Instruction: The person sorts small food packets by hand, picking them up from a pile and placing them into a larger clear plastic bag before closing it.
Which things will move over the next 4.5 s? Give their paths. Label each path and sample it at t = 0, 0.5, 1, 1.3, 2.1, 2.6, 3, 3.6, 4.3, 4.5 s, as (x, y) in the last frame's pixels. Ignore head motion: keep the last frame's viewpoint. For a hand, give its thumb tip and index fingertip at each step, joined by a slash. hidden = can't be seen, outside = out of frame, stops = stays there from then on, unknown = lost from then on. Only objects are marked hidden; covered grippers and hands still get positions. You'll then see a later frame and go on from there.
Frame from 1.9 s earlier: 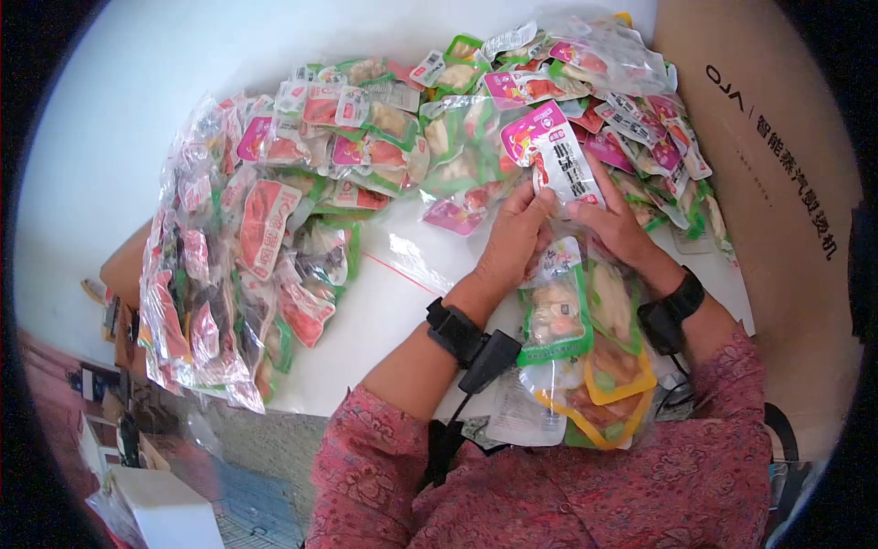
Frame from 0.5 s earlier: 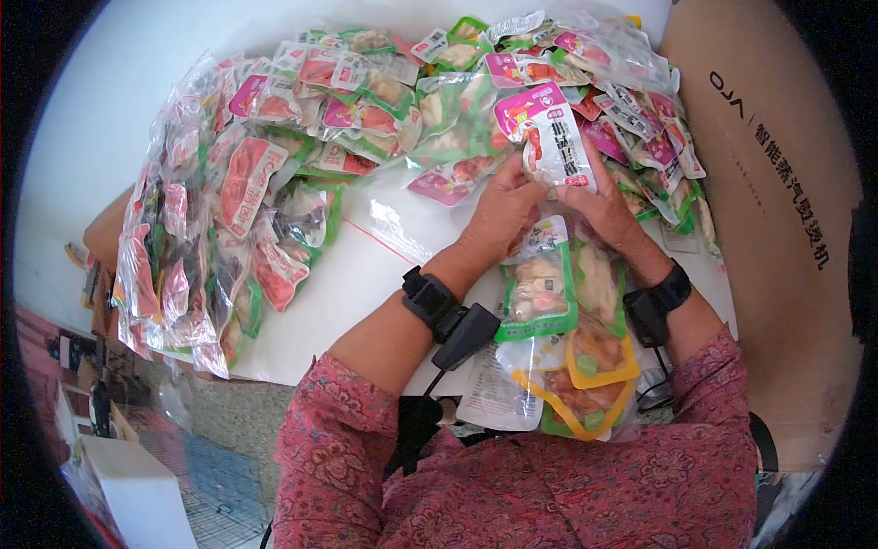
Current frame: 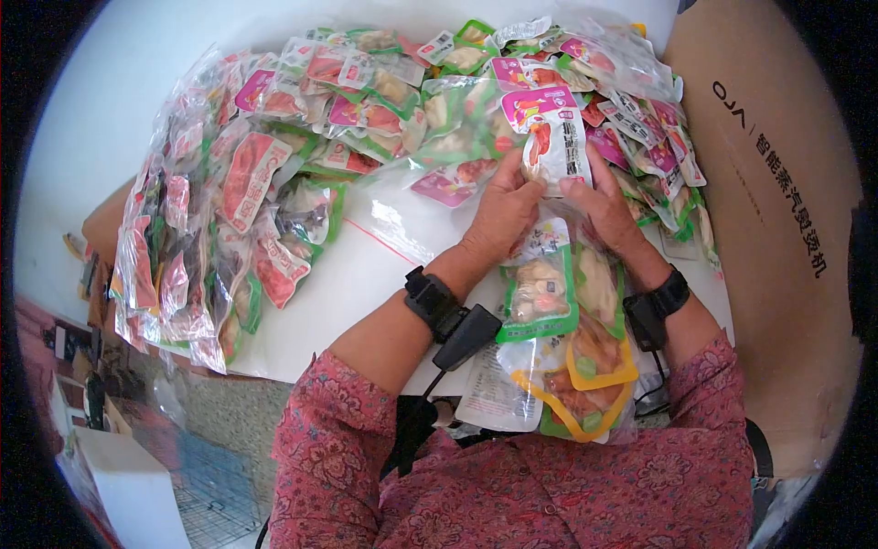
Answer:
pink and white snack packet: (547, 140) (545, 144) (555, 143) (532, 134) (570, 148) (570, 145) (569, 145) (569, 143) (572, 148) (576, 144)
left hand: (547, 184)/(546, 152) (532, 170)/(521, 143) (532, 162)/(534, 159) (546, 159)/(543, 154) (554, 172)/(561, 191) (564, 198)/(564, 186) (555, 194)/(558, 191) (540, 162)/(553, 182) (513, 138)/(544, 155) (548, 172)/(550, 175)
right hand: (565, 182)/(562, 143) (573, 175)/(558, 142) (574, 169)/(569, 133) (576, 170)/(561, 140) (607, 145)/(590, 131) (607, 143)/(590, 139) (607, 144)/(590, 135) (609, 141)/(587, 139) (609, 144)/(588, 149) (618, 136)/(593, 135)

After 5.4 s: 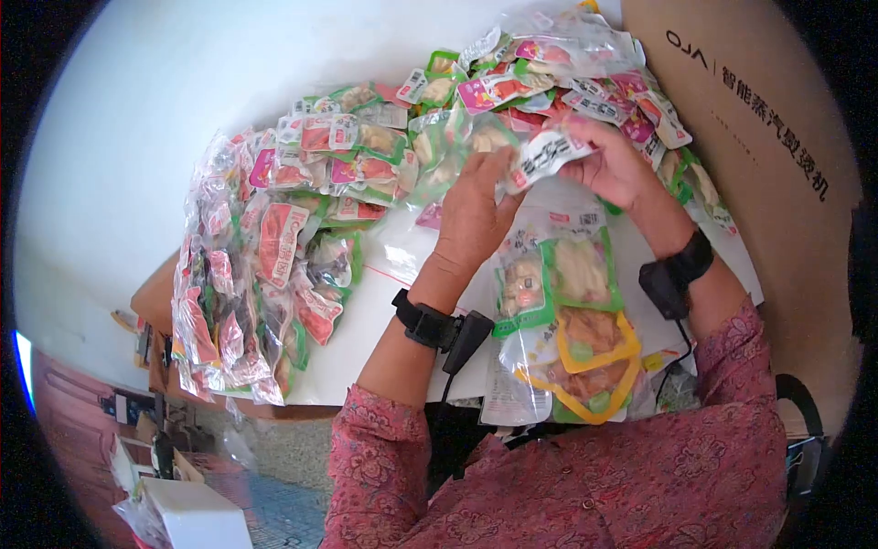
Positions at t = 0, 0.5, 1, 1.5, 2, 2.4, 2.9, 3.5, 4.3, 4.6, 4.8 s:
pink and white snack packet: (549, 154) (575, 142) (541, 260) (576, 323) (586, 339) stops
green-edged chicken snack packet: (707, 192) (707, 192) (707, 192) (707, 192) (707, 192) (707, 192) (700, 188) (599, 161) (571, 155) (558, 184) (560, 183)
large clear plastic bag of packets: (565, 309) (580, 302) (570, 311) (559, 315) (572, 310) (573, 309) (558, 316) (544, 327) (556, 312) (549, 328) (549, 328)
left hand: (517, 185)/(511, 151) (557, 188)/(556, 184) (551, 173)/(548, 172) (541, 170)/(541, 168) (532, 168)/(533, 165) (528, 182)/(530, 185) (525, 177)/(532, 184) (509, 170)/(552, 183) (525, 178)/(544, 178) stops
right hand: (578, 118)/(555, 120) (591, 109)/(574, 101) (550, 207)/(529, 206) (545, 205)/(537, 231) (558, 165)/(535, 240) (564, 164)/(558, 174) (708, 218)/(713, 196) (635, 138)/(620, 134) (584, 109)/(567, 110) (565, 134)/(550, 130) (568, 138)/(547, 136)

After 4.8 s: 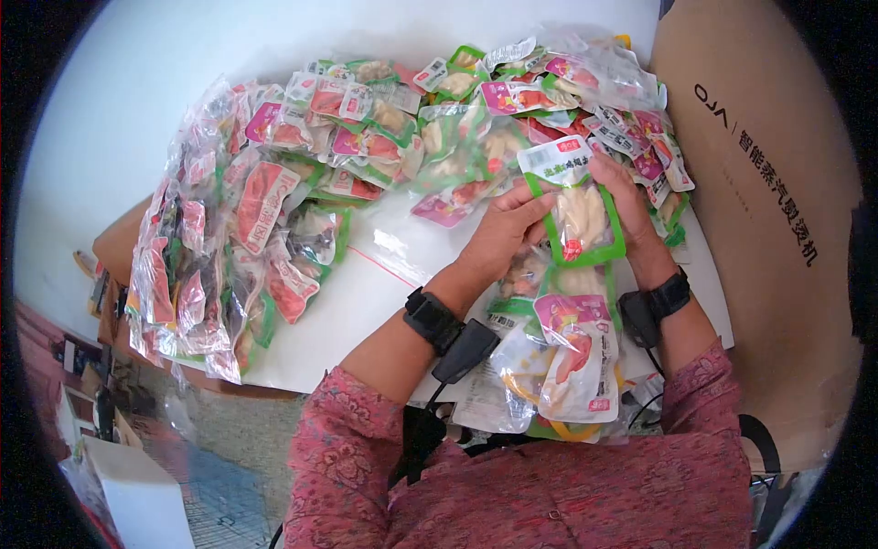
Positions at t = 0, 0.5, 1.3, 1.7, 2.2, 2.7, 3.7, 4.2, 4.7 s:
right hand: (594, 161)/(572, 153) (587, 168)/(572, 165) (591, 171)/(566, 150) (589, 172)/(566, 152) (589, 172)/(568, 153) (588, 174)/(567, 158) (586, 174)/(570, 155) (587, 173)/(569, 158) (572, 186)/(566, 159)

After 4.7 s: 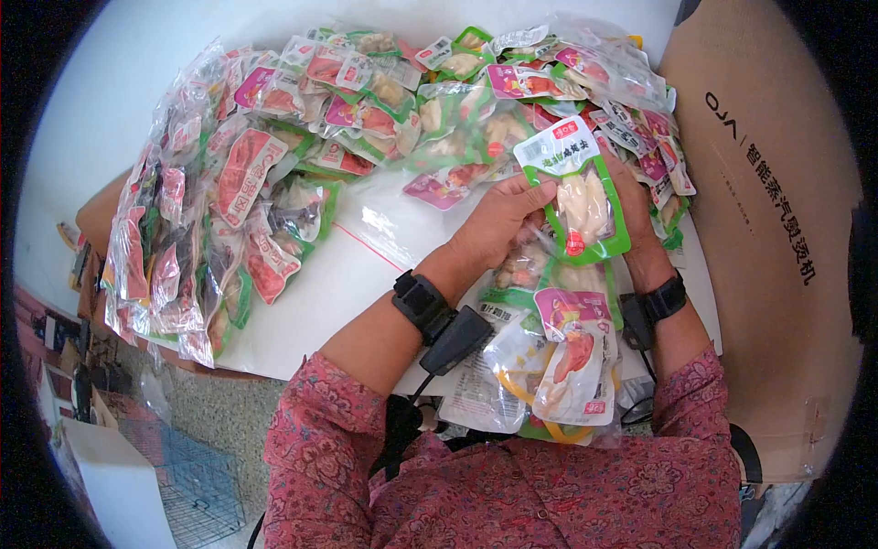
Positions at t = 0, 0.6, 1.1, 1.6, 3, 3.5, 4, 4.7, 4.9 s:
green-edged chicken snack packet: (576, 192) (552, 203) (567, 201) (564, 206) (565, 206) (568, 209) (573, 208) (608, 151) (578, 187)
large clear plastic bag of packets: (542, 339) (542, 339) (542, 339) (542, 339) (542, 339) (542, 339) (542, 339) (553, 333) (554, 322)
left hand: (551, 181)/(557, 197) (563, 230)/(569, 211) (566, 202)/(572, 194) (549, 195)/(561, 203) (545, 190)/(557, 206) (544, 191)/(557, 204) (553, 184)/(566, 193) (574, 230)/(575, 224) (568, 194)/(569, 190)
right hand: (579, 177)/(574, 149) (590, 171)/(558, 155) (598, 157)/(579, 145) (589, 164)/(570, 157) (593, 161)/(575, 156) (593, 161)/(573, 158) (593, 162)/(575, 160) (645, 138)/(638, 126) (608, 151)/(598, 132)

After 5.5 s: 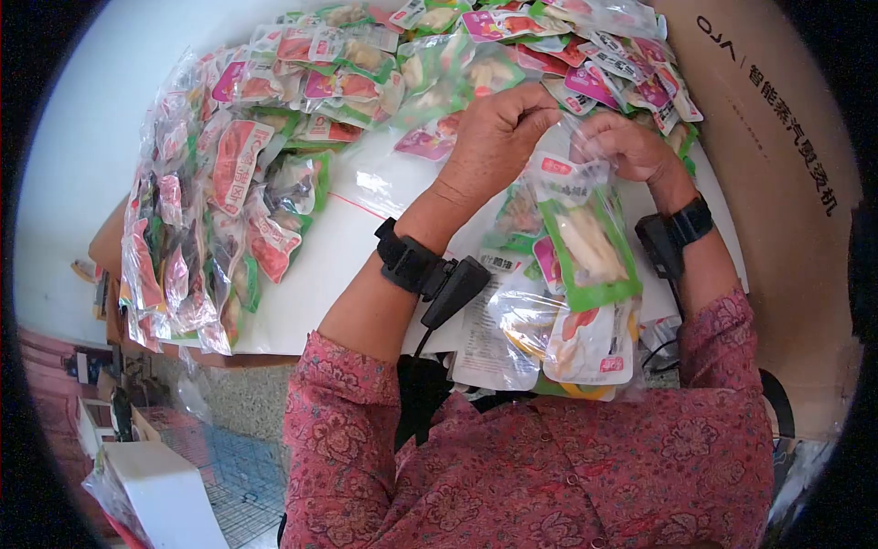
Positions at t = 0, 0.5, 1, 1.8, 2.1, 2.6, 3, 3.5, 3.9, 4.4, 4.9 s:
green-edged chicken snack packet: (582, 229) (585, 208) stops
green-edged chicken snack packet: hidden hidden hidden (656, 153) (663, 151) (561, 91) (518, 97) (540, 121) (545, 117) stops
left hand: (553, 116)/(549, 115) (557, 160)/(548, 165) (562, 162)/(557, 169) (539, 117)/(542, 125) (537, 113)/(542, 116) (563, 126)/(541, 101) (527, 104)/(535, 102) (516, 106)/(536, 120) (530, 116)/(543, 120) (540, 135)/(547, 119) (520, 110)/(535, 117)
right hand: (596, 143)/(573, 155) (574, 122)/(574, 139) (560, 125)/(565, 140) (667, 173)/(674, 163) (678, 138)/(680, 126) (543, 28)/(552, 34) (532, 25)/(526, 27) (547, 88)/(522, 88) (557, 77)/(529, 84) stops

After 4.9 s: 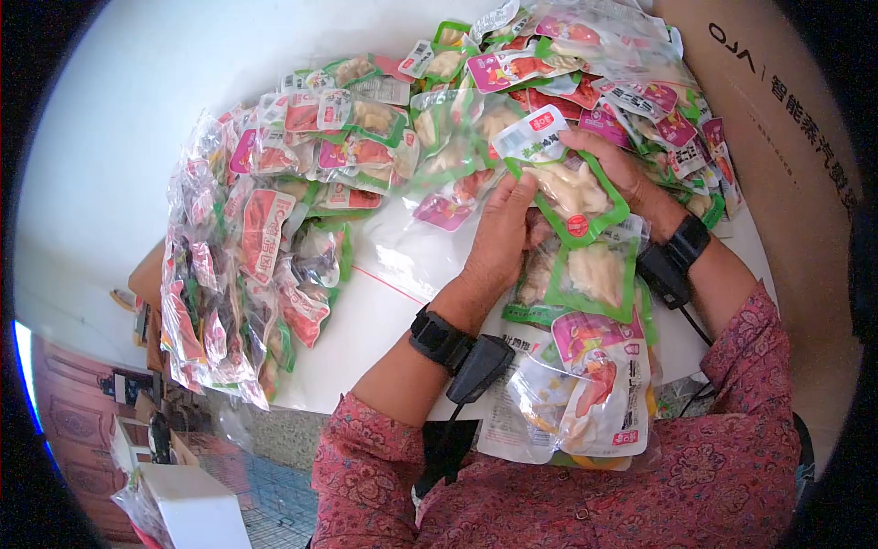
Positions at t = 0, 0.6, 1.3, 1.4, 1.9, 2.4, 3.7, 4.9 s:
green-edged chicken snack packet: (561, 177) (561, 179) (560, 179) (562, 178) (558, 164) (542, 188) (556, 180) (556, 180)
left hand: (530, 175)/(547, 179) (536, 179)/(551, 180) (537, 181)/(551, 183) (547, 186)/(555, 186) (550, 188)/(559, 182) (571, 224)/(578, 202) (554, 208)/(559, 171) (545, 213)/(553, 161)
right hand: (568, 131)/(539, 142) (567, 136)/(539, 144) (568, 138)/(540, 143) (569, 138)/(541, 142) (574, 118)/(538, 127) (563, 153)/(528, 148) (566, 120)/(546, 124) (570, 118)/(544, 122)

